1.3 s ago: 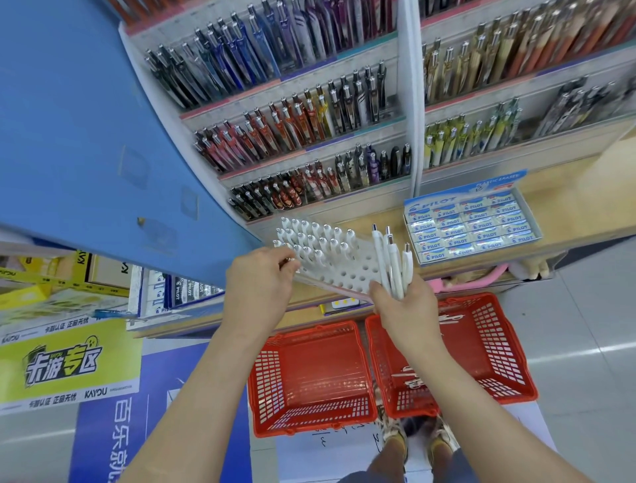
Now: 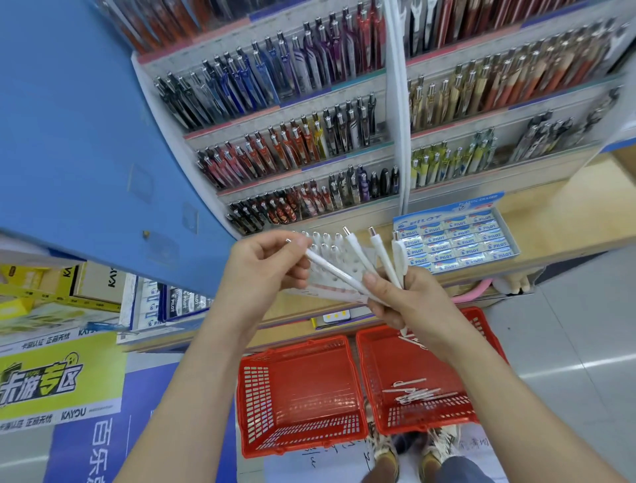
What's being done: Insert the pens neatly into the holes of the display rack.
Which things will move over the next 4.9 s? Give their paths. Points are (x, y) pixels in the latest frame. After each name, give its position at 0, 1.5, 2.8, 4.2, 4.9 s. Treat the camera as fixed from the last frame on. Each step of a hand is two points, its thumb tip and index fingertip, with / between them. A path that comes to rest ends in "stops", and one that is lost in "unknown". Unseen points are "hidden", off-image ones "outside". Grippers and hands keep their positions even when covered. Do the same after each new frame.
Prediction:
bunch of white pens: (386, 263) (384, 270) (400, 265) (404, 271) (417, 263)
white pen: (336, 271) (308, 270) hidden hidden hidden
white pen: hidden hidden hidden (354, 272) (314, 256)
left hand: (304, 242)/(312, 247) (302, 261)/(298, 261) (297, 257)/(298, 255) (340, 241)/(342, 256) (287, 236)/(289, 237)
right hand: (359, 273)/(367, 299) (361, 284)/(370, 285) (381, 277)/(382, 279) (365, 283)/(362, 278) (388, 274)/(393, 279)

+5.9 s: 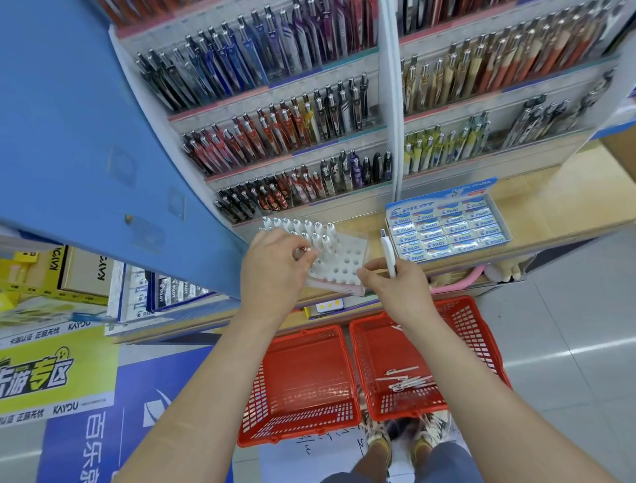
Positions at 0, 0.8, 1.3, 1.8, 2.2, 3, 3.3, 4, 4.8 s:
white pen: hidden (352, 266) (331, 257) (306, 261) (310, 261) hidden hidden hidden hidden
bunch of white pens: (397, 328) (397, 328) (397, 328) (397, 328) (397, 328) (397, 328) (397, 328) (397, 328) (420, 335)
left hand: (316, 247)/(310, 247) (345, 239)/(348, 243) (302, 240)/(308, 236) (292, 241)/(294, 246) (307, 251)/(306, 258) (306, 230)/(307, 242) (342, 283)/(350, 277) (400, 361)/(405, 346) (403, 332)/(403, 328)
right hand: (359, 269)/(364, 271) (361, 275)/(351, 268) (366, 260)/(358, 264) (356, 266)/(362, 258) (354, 260)/(359, 254) (375, 252)/(372, 244) (455, 303)/(447, 299) (460, 361)/(456, 345) (432, 338)/(432, 331)

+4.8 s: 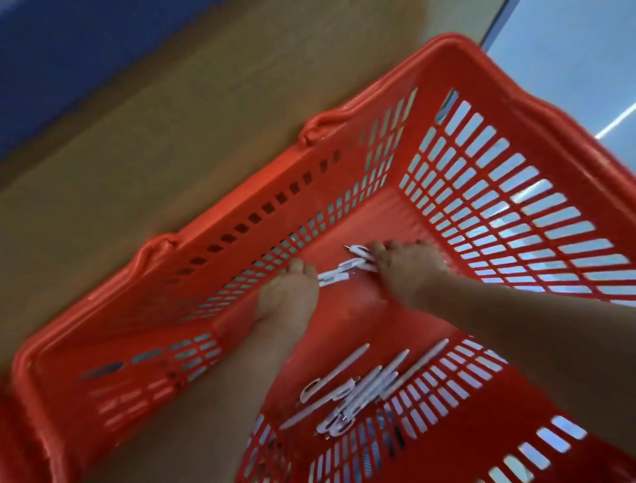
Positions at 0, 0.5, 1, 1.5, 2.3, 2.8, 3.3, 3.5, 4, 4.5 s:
bunch of white pens: (348, 266) (414, 308) hidden hidden hidden hidden hidden hidden hidden hidden
left hand: (303, 278)/(303, 267) (449, 356)/(444, 407) unknown
right hand: (377, 259)/(370, 242) (382, 320)/(388, 353) unknown

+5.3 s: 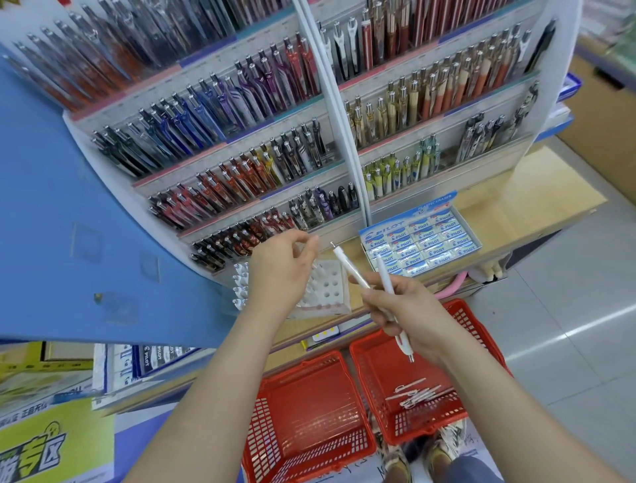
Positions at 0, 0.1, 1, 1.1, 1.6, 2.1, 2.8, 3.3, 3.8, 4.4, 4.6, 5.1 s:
white pen: (354, 272) (348, 277) (312, 262) (308, 262) (312, 272) hidden hidden hidden hidden hidden hidden hidden
white pen: hidden hidden (382, 305) (382, 302) (365, 294) (369, 285) (361, 278) (291, 278) (311, 280) hidden hidden hidden
left hand: (315, 234)/(313, 244) (326, 235)/(329, 250) (302, 245)/(298, 248) (295, 243)/(291, 244) (312, 259)/(304, 262) (316, 259)/(311, 263) (320, 285)/(319, 280) (277, 258)/(281, 262) (309, 272)/(306, 274) (316, 273)/(310, 271) (306, 267)/(307, 286) (393, 388)/(401, 383)
right hand: (360, 292)/(350, 284) (355, 297)/(348, 282) (367, 298)/(354, 281) (364, 289)/(353, 276) (360, 287)/(345, 286) (365, 280)/(358, 281) (360, 284)/(360, 276) (354, 293)/(353, 288) (344, 295)/(343, 297) (345, 297)/(344, 304) (395, 320)/(391, 320) (492, 386)/(485, 382)

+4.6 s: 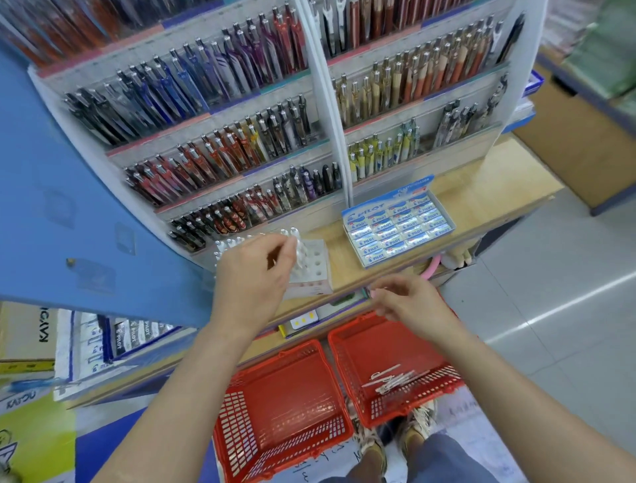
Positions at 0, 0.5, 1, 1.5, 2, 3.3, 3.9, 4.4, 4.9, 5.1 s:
bunch of white pens: (394, 380) (394, 380) (394, 380) (389, 382) (397, 367) (476, 324) (418, 293) (369, 245) (361, 238) (345, 233)
white pen: hidden hidden hidden hidden hidden hidden (350, 277) (314, 277) (263, 259) (274, 266)
left hand: (292, 237)/(293, 257) (372, 367)/(380, 362) (378, 378)/(382, 372) (370, 365)/(369, 362) (377, 372)/(376, 369) (470, 340)/(471, 341) (371, 250)/(403, 243) (269, 262)/(274, 256) (236, 250)/(243, 244) (265, 253)/(264, 254)
right hand: (376, 295)/(372, 295) (463, 361)/(456, 358) (412, 367)/(405, 363) (402, 381)/(400, 376) (408, 366)/(410, 364) (463, 329)/(457, 339) (382, 306)/(386, 309) (351, 270)/(354, 284) (346, 237)/(337, 249) (332, 251)/(329, 255)

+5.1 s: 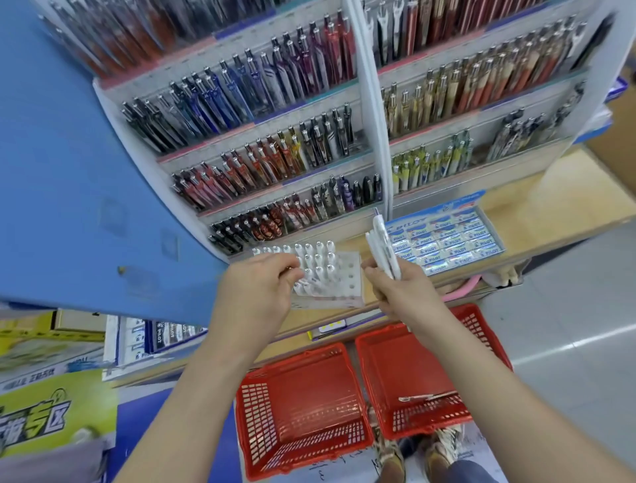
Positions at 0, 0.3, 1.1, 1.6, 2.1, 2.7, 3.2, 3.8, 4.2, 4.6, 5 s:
bunch of white pens: (385, 254) (373, 257) (380, 275) (426, 259) (382, 251) (388, 262) (378, 275) (378, 282) (382, 286) (367, 291) (391, 280)
white pen: hidden hidden hidden (367, 263) (348, 287) (324, 295) (327, 297) hidden hidden hidden hidden
white pen: hidden hidden hidden hidden hidden hidden hidden hidden hidden (356, 280) (349, 269)
left hand: (301, 269)/(300, 271) (316, 275)/(313, 277) (351, 252)/(354, 251) (323, 273)/(320, 275) (335, 258)/(339, 261) (309, 274)/(313, 276) (318, 278)/(315, 285) (327, 291)/(324, 295) (332, 287)/(325, 283) (352, 257)/(353, 259) (319, 252)/(327, 250)
right hand: (368, 269)/(365, 272) (353, 282)/(365, 281) (362, 271)/(346, 282) (386, 267)/(390, 271) (343, 301)/(357, 293) (367, 280)/(372, 287) (350, 297)/(361, 303) (360, 298)/(361, 308) (372, 281)/(358, 286) (360, 303)/(344, 303) (389, 281)/(376, 291)

